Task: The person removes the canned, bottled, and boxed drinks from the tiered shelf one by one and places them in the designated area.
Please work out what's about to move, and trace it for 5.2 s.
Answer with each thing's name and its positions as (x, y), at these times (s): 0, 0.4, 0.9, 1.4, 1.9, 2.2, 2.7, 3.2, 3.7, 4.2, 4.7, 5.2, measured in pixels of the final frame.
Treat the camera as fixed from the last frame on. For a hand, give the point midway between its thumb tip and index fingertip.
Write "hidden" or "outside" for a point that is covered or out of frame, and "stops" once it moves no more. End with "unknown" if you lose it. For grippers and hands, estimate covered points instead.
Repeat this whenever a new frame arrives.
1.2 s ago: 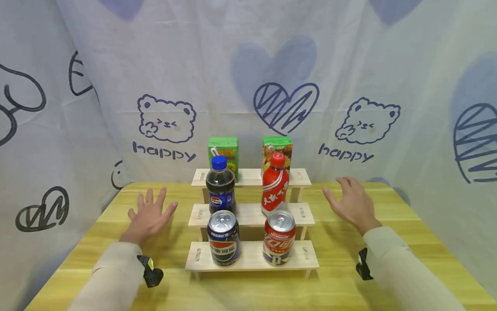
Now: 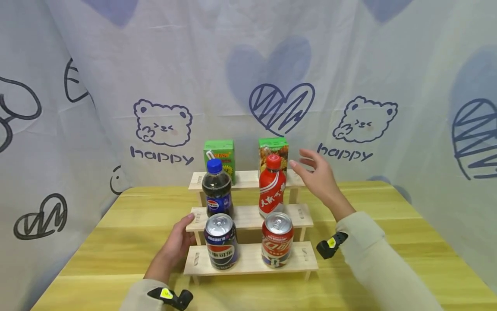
green drink carton with fruit picture: (273, 156) (273, 156) (274, 156) (277, 158) (291, 162) (305, 162) (329, 163) (336, 184) (336, 202) (336, 209) (337, 211) (339, 212)
right hand: (291, 156) (283, 150) (277, 150) (279, 151) (292, 151) (307, 151) (328, 152) (336, 171) (336, 189) (335, 196) (337, 197) (341, 200)

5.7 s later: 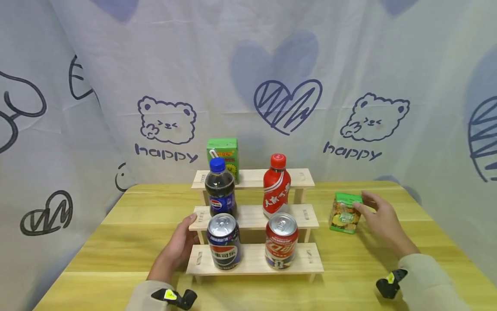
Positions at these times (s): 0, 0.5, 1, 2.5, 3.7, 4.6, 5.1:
right hand: (351, 193) (348, 178) (328, 164) (260, 129) (230, 141) (225, 152) (232, 154)

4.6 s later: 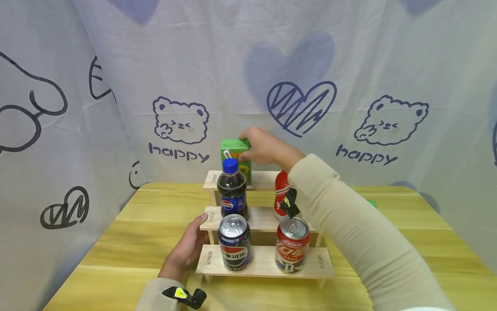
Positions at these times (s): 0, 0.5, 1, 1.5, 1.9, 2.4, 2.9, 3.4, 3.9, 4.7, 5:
green drink carton with yellow flowers: (236, 162) (242, 162) (254, 160) (266, 159) (282, 158) (302, 158) (319, 161) (339, 161) (369, 173) (406, 201) (405, 216)
right hand: (238, 153) (244, 155) (255, 152) (266, 150) (282, 147) (300, 151) (318, 152) (337, 153) (364, 164) (399, 190) (399, 204)

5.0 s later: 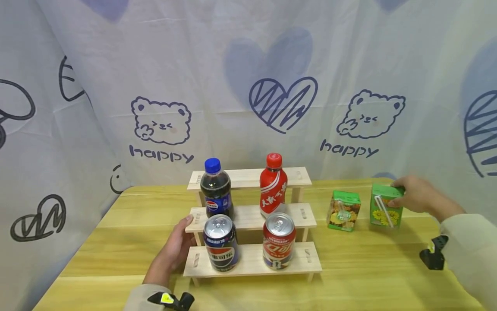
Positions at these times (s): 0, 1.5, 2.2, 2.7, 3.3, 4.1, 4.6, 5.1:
green drink carton with yellow flowers: (386, 206) (382, 218) stops
right hand: (381, 195) (383, 194) (365, 185) (342, 184) (314, 186) (285, 183) (272, 182) (268, 181)

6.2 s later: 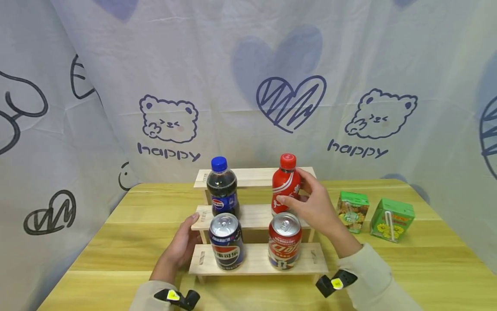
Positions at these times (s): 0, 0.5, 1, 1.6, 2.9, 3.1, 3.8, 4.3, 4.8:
red bottle with red cap: (286, 187) (298, 188) (317, 191) (340, 194) (353, 214) (352, 215) (351, 219) stops
right hand: (282, 181) (294, 182) (312, 183) (335, 185) (347, 203) (347, 204) (346, 208) stops

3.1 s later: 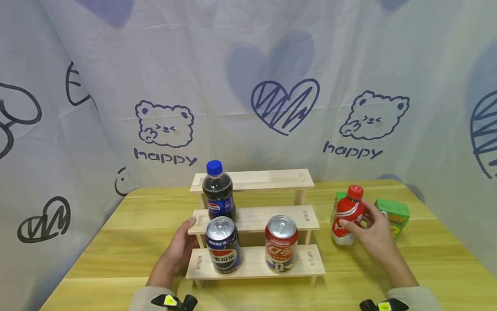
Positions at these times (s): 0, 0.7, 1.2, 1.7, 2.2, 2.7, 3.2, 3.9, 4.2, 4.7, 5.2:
right hand: (343, 205) (342, 209) (343, 212) (345, 209) (359, 197) (356, 194) (340, 191) (309, 187) (291, 190) (263, 185) (241, 181)

